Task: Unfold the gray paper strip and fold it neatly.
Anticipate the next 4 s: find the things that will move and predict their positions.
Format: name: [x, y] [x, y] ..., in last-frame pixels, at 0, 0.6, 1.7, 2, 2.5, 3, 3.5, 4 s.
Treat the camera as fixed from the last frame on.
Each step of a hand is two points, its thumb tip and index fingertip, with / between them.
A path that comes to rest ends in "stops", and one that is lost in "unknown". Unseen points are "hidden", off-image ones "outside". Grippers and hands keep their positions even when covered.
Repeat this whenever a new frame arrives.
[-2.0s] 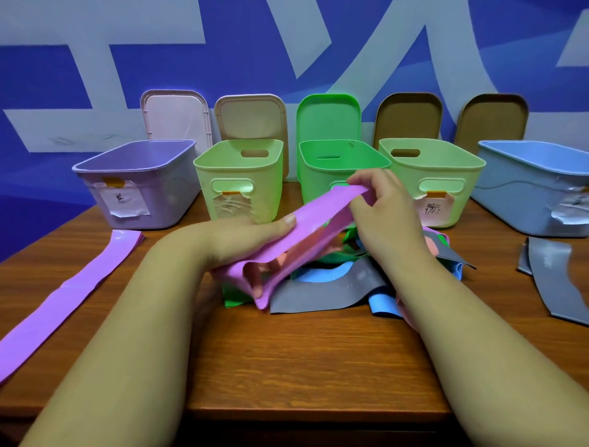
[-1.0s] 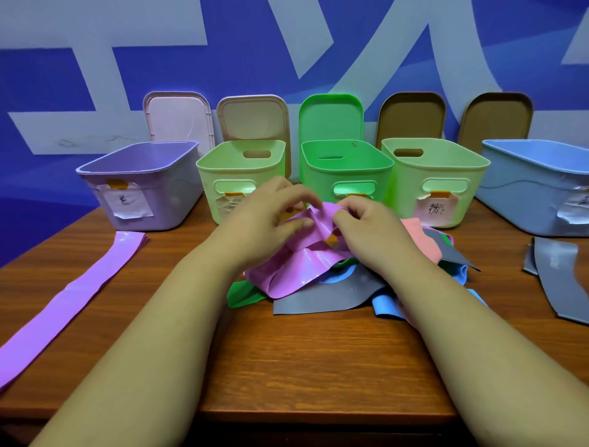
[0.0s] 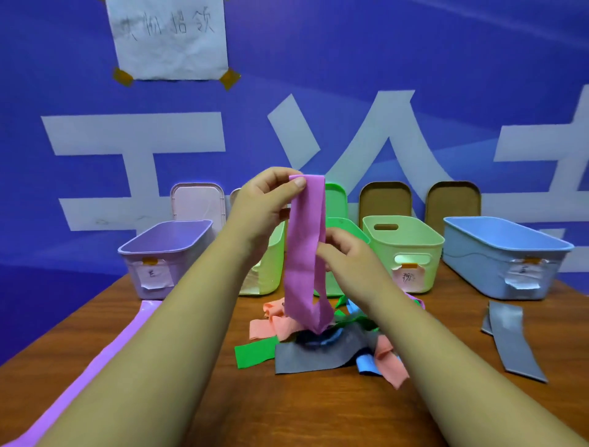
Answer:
purple strip: [305, 253] [293, 253] [235, 286] [171, 337] [50, 365] [37, 382] [38, 387] [35, 392]
left hand: [301, 184]/[304, 183] [298, 156]/[303, 153] [267, 291]/[274, 297] [225, 329]/[231, 331] [87, 383]/[83, 393] [66, 406]/[63, 395] [65, 409]/[58, 401] [58, 412]/[49, 406]
right hand: [315, 247]/[306, 246] [307, 179]/[305, 203] [296, 187]/[291, 185] [265, 221]/[264, 221] [190, 276]/[189, 272] [156, 301]/[159, 299] [151, 308]/[158, 305] [151, 310]/[161, 308]

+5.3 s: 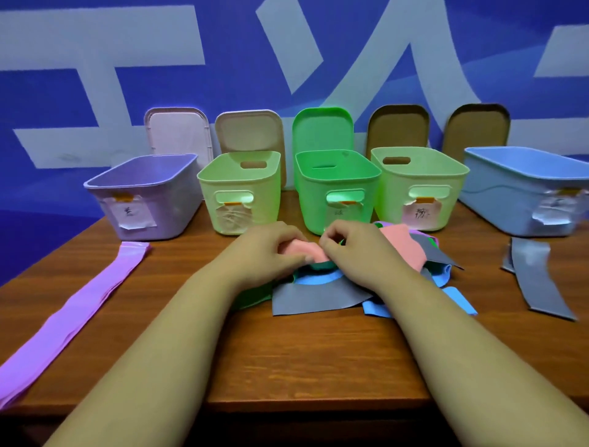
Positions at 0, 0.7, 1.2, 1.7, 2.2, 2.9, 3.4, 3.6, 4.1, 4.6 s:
gray strip: [537, 278] [537, 278] [537, 278] [546, 252] [527, 245] [376, 183] [282, 259] [284, 264] [282, 271] [285, 270]
left hand: [311, 256]/[308, 244] [310, 233]/[304, 203] [411, 268]/[410, 241] [401, 255]/[409, 240] [400, 259]/[407, 237] [320, 154]/[337, 142] [284, 208]/[290, 205] [287, 215]/[281, 202] [281, 216]/[283, 220] [290, 227]/[296, 209]
right hand: [323, 239]/[322, 246] [353, 210]/[346, 219] [448, 244]/[427, 241] [496, 266]/[526, 254] [509, 254]/[547, 250] [348, 166]/[346, 160] [287, 224]/[297, 226] [299, 221]/[298, 232] [304, 224]/[301, 243] [305, 226]/[297, 239]

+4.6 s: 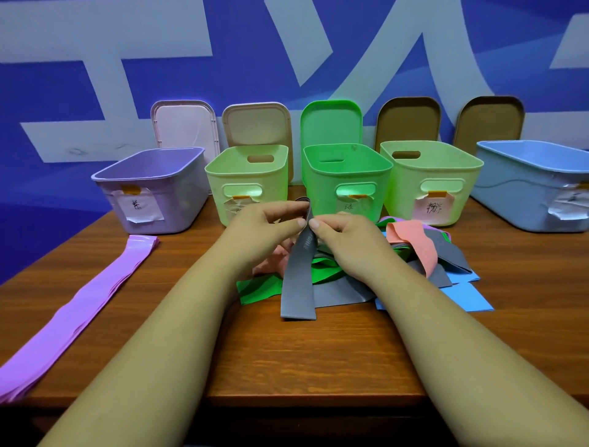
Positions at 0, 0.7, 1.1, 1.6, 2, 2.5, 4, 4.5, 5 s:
gray strip: [299, 263] [295, 265] [295, 261] [295, 225] [285, 248] [290, 249] [215, 232] [195, 293] [182, 308]
left hand: [301, 220]/[307, 203] [301, 226]/[308, 202] [294, 224]/[302, 199] [228, 208]/[243, 191] [270, 204]/[280, 193] [274, 231]/[283, 214] [223, 259]/[240, 247] [193, 323]/[184, 305] [198, 322]/[175, 298]
right hand: [315, 220]/[307, 233] [313, 221]/[315, 245] [314, 226]/[315, 246] [364, 206]/[349, 220] [299, 234]/[292, 228] [314, 233]/[309, 236] [260, 119]/[247, 115] [233, 218]/[225, 215] [242, 224]/[233, 211]

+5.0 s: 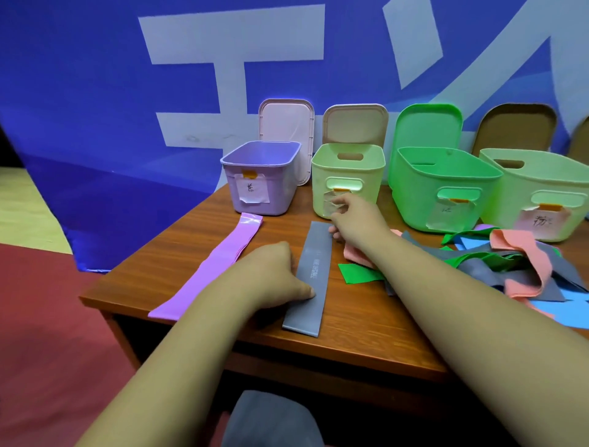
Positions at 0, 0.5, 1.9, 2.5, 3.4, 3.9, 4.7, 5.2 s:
gray strip: [480, 273] [480, 273] [528, 212] [534, 239] [540, 225] [512, 211] [509, 270] [529, 271]
left hand: [314, 290]/[292, 268] [422, 222]/[434, 224] [472, 202]/[451, 192] [483, 223]/[485, 236] [486, 228]/[486, 248] [405, 188]/[403, 185] [454, 191]/[439, 191] [480, 216]/[490, 201]
right hand: [342, 214]/[332, 202] [461, 214]/[447, 215] [505, 235]/[499, 236] [504, 225]/[491, 237] [497, 232]/[491, 235] [541, 235]/[564, 255] [487, 241]/[478, 234] [498, 234]/[482, 229]

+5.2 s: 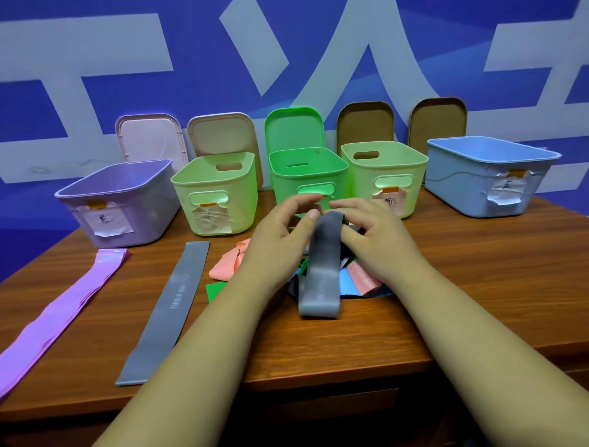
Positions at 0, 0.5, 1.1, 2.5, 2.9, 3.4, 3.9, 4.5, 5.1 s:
gray strip: [323, 263] [323, 273] [319, 215] [262, 203] [252, 205] [228, 244] [193, 279] [190, 297] [174, 305]
left hand: [313, 212]/[320, 195] [319, 222]/[327, 217] [299, 126]/[309, 126] [204, 89]/[215, 95] [153, 142]/[170, 134] [129, 265]/[133, 263] [124, 356]/[129, 335] [137, 355]/[134, 343] [139, 360]/[133, 343]
right hand: [339, 224]/[328, 222] [337, 225]/[331, 229] [338, 195]/[329, 214] [286, 259]/[278, 235] [299, 244]/[297, 237] [288, 214]/[302, 197] [214, 210]/[209, 199] [196, 232]/[191, 226] [200, 235]/[201, 221]

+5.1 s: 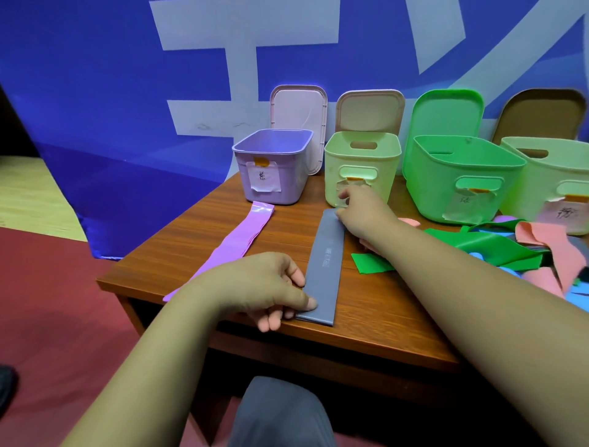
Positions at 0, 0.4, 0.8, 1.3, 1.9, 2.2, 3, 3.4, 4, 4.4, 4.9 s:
gray strip: [325, 264] [337, 265] stops
gray strip: [580, 251] [580, 251] [580, 251] [580, 251] [580, 251] [580, 251] [579, 239] outside [584, 230] outside outside
salmon pink strip: [560, 253] [560, 253] [560, 253] [560, 253] [560, 253] [560, 253] [542, 250] [556, 273] [564, 279] stops
left hand: [313, 302]/[301, 286] [357, 224]/[346, 231] [454, 232]/[455, 219] [440, 224]/[438, 226] [459, 226]/[456, 226] [567, 221]/[561, 219] [514, 205]/[517, 209] [571, 225]/[583, 208] [575, 223]/[569, 211] [585, 233]/[578, 232] [584, 241]/[577, 227]
right hand: [343, 206]/[342, 193] [397, 186]/[391, 192] [476, 232]/[468, 235] [464, 233]/[463, 237] [539, 196]/[524, 192] outside outside outside [587, 242]/outside outside outside

